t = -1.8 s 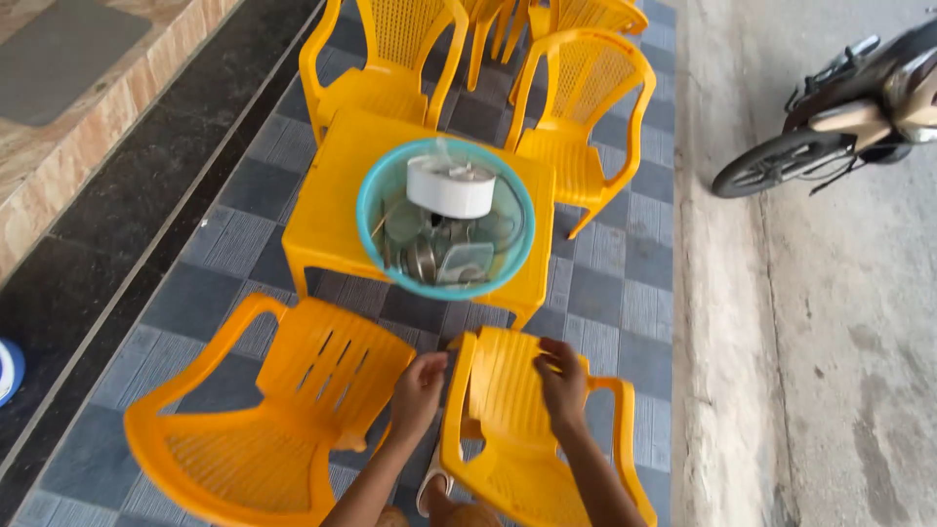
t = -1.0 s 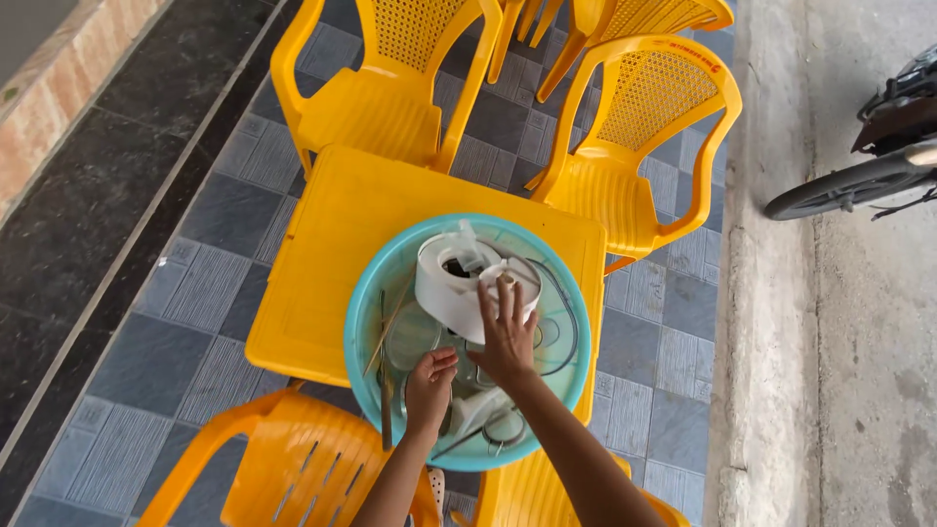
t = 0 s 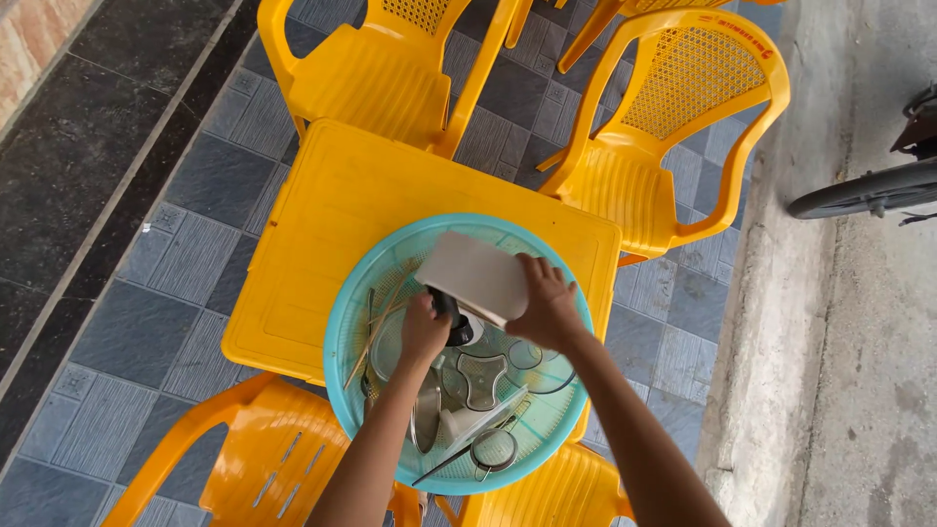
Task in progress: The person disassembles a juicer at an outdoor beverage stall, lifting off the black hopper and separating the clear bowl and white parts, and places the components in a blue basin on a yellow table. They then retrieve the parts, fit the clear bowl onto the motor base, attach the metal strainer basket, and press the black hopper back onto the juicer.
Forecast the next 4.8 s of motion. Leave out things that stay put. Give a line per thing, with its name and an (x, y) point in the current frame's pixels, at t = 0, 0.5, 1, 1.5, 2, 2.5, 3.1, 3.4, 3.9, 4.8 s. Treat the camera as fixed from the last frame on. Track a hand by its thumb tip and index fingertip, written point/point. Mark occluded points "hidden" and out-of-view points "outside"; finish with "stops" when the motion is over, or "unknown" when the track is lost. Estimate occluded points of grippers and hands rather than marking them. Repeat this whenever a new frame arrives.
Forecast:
black plastic food pusher: (452, 321) (438, 300) (448, 309) (383, 328) outside outside hidden hidden hidden hidden
white oval juicer bowl: (474, 278) (498, 268) (484, 278) (505, 351) (555, 439) stops
left hand: (446, 311)/(441, 298) (387, 287)/(381, 287) (473, 320)/(453, 308) (367, 368)/(367, 323) outside/(655, 504) outside unknown
right hand: (511, 331)/(520, 254) (514, 322)/(540, 255) (495, 340)/(523, 266) (482, 399)/(496, 325) outside outside unknown

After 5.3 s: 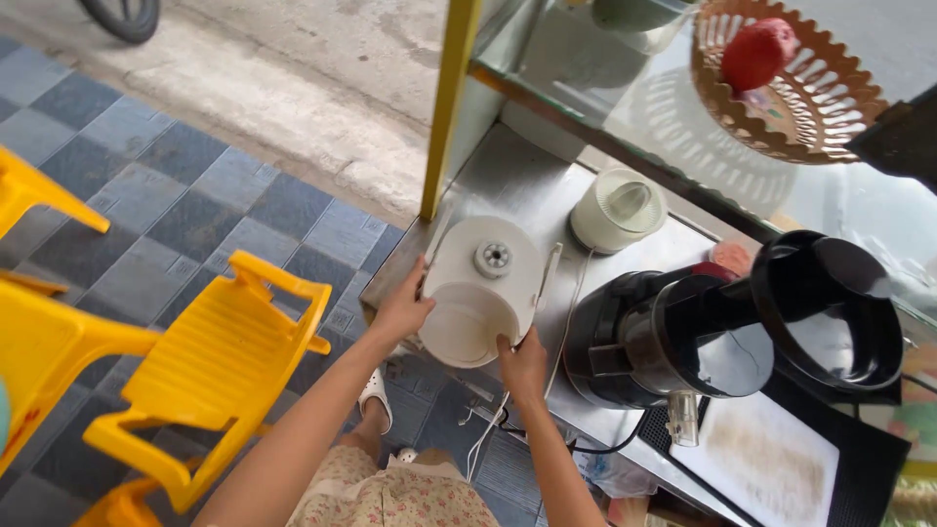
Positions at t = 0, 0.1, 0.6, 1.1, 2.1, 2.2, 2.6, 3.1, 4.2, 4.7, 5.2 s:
white oval juicer bowl: outside outside outside outside outside outside (238, 315) (438, 324) (467, 247) (465, 247) (461, 266)
white juicer motor base: (477, 291) (474, 292) hidden hidden hidden hidden (369, 334) stops
left hand: (434, 301)/(419, 254) (433, 300)/(418, 258) (224, 335)/(220, 314) outside outside outside (300, 303)/(256, 232) (418, 293)/(408, 252) (422, 211)/(430, 201) (429, 216)/(430, 198) (430, 236)/(426, 218)
right hand: (502, 336)/(517, 325) (490, 339)/(508, 319) (345, 342)/(344, 316) (119, 429)/(114, 422) outside outside (375, 376)/(445, 321) (513, 362)/(540, 322) (516, 278)/(543, 257) (511, 286)/(540, 258) (518, 307)/(548, 268)

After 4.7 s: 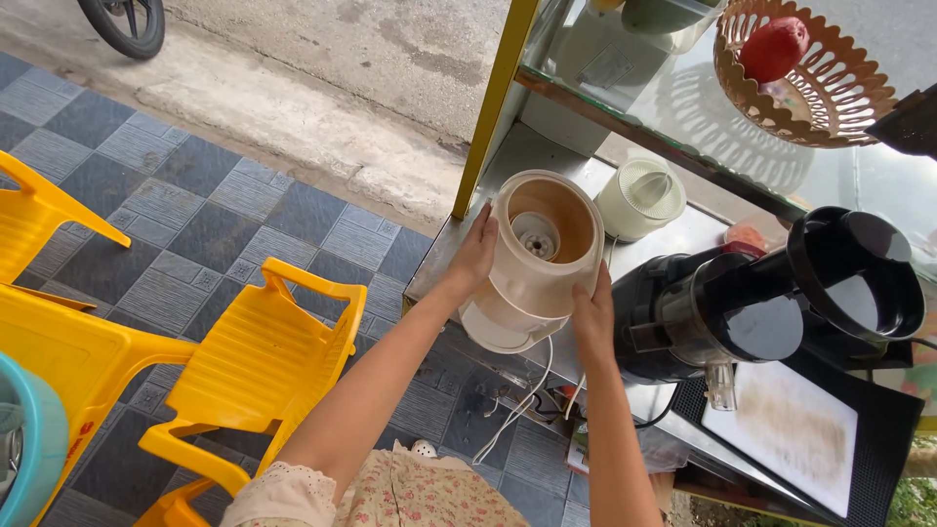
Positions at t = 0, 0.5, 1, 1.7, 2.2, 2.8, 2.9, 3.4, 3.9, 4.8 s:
white oval juicer bowl: (543, 247) (540, 265) (533, 258) (552, 268) stops
metal strainer basket: outside outside outside outside outside outside outside outside outside (571, 202)
left hand: (492, 221)/(486, 205) (493, 241)/(482, 225) (488, 233)/(468, 225) (380, 272)/(373, 268) (104, 458)/(103, 451) outside outside outside (5, 346)/(51, 343) (520, 215)/(512, 191)
right hand: (577, 284)/(601, 257) (585, 304)/(611, 266) (573, 288)/(599, 251) (475, 251)/(498, 224) (165, 384)/(155, 374) (111, 462)/(93, 459) (115, 459)/(99, 460) outside (145, 304)/(157, 277) (603, 226)/(611, 210)

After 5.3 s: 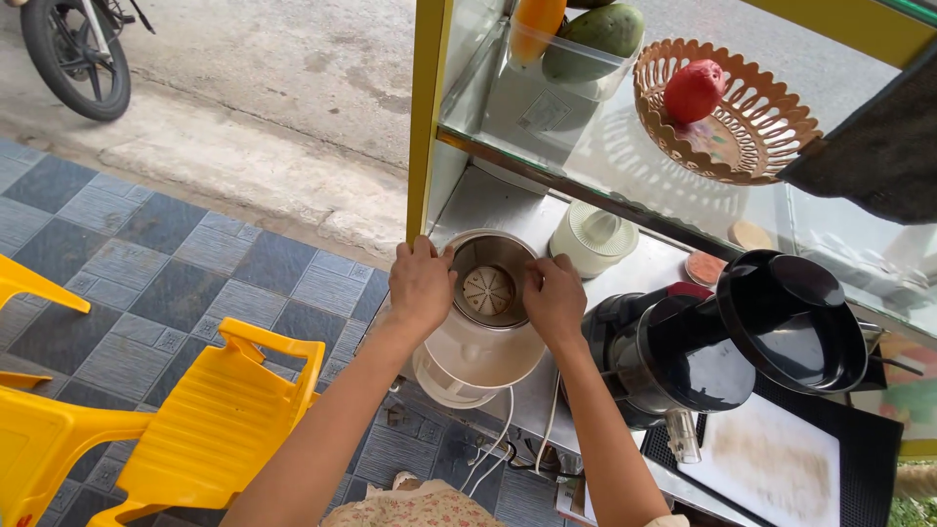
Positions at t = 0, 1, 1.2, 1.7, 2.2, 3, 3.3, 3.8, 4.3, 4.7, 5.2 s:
metal strainer basket: (490, 281) (457, 337) stops
clear juicer cover with feed chute: outside outside outside outside outside outside (45, 460) (467, 332) (475, 320) (475, 318) (472, 326)
left hand: (452, 276)/(450, 253) (339, 300)/(338, 273) (171, 371)/(160, 351) (29, 502)/(8, 503) (22, 475)/(7, 482) outside (108, 366)/(155, 339) (433, 289)/(421, 250) (441, 280)/(426, 257) (434, 280)/(415, 258) (382, 280)/(410, 293)
right hand: (529, 279)/(527, 270) (421, 302)/(429, 267) (253, 372)/(240, 341) (59, 517)/(43, 504) (76, 490)/(72, 478) outside (222, 412)/(245, 356) (544, 292)/(536, 291) (536, 292)/(526, 290) (542, 296)/(545, 288) (572, 324)/(533, 305)

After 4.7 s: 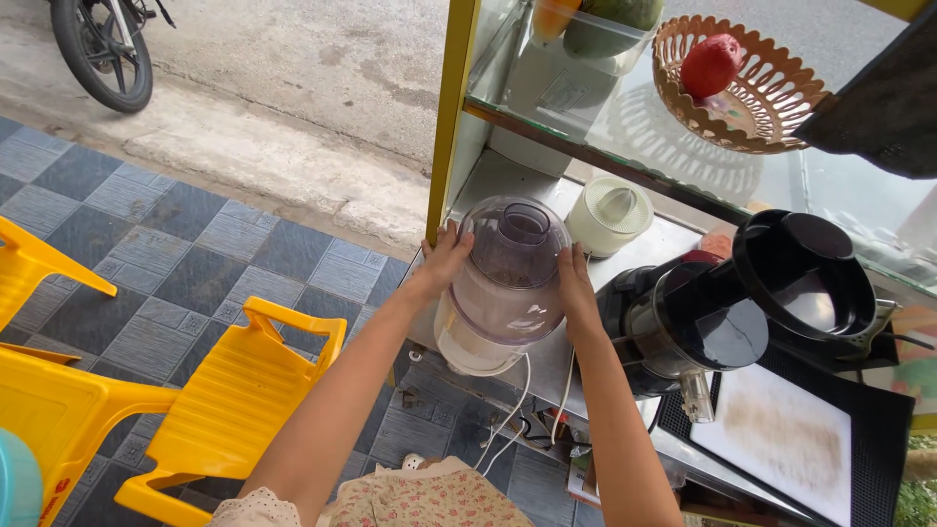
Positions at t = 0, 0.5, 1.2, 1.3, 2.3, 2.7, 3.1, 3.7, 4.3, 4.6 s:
white juicer motor base: (473, 346) (473, 346) (487, 357) (488, 361) hidden hidden hidden hidden (368, 363) (368, 363)
clear juicer cover with feed chute: (511, 269) (508, 279) (526, 280) (531, 283) hidden hidden hidden hidden (440, 311) (440, 311)
white cylindrical food pusher: hidden hidden hidden hidden hidden outside (93, 526) outside (249, 259) (517, 218)
small sieve with dark handle: outside outside outside outside outside (14, 498) outside outside stops
left hand: (469, 238)/(448, 223) (419, 238)/(442, 259) (509, 279)/(466, 244) (514, 280)/(466, 243) outside (80, 504)/(71, 491) outside outside (174, 301)/(215, 295) (384, 320)/(397, 308)
right hand: (574, 251)/(574, 251) (602, 282)/(562, 268) (573, 294)/(594, 280) (582, 293)/(603, 277) (87, 505)/(89, 486) (62, 495)/(87, 453) (41, 470)/(29, 439) (38, 474)/(28, 453) (237, 288)/(277, 225) (514, 234)/(541, 170)

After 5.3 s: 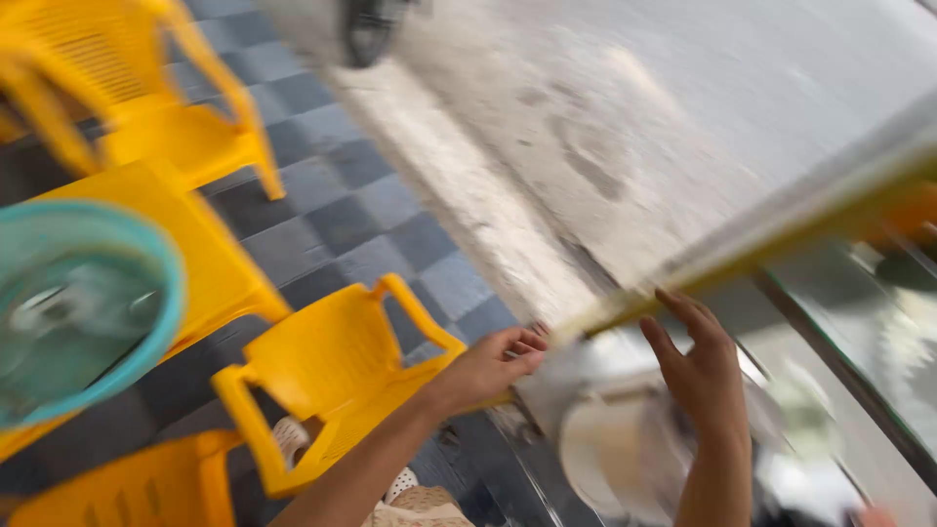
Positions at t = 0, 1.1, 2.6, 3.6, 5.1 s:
clear plastic juice jug: hidden (49, 344) (377, 241) (478, 311) (479, 433)
white oval jug lid: (44, 309) (119, 309) (401, 195) (500, 308) (507, 413)
left hand: (539, 359)/(542, 351) (110, 345)/outside (332, 211)/(379, 201) (474, 262)/(522, 288) (485, 370)/(479, 393)
right hand: (643, 320)/(661, 288) (148, 305)/(143, 277) (431, 202)/(449, 162) (508, 312)/(528, 251) (517, 454)/(513, 444)

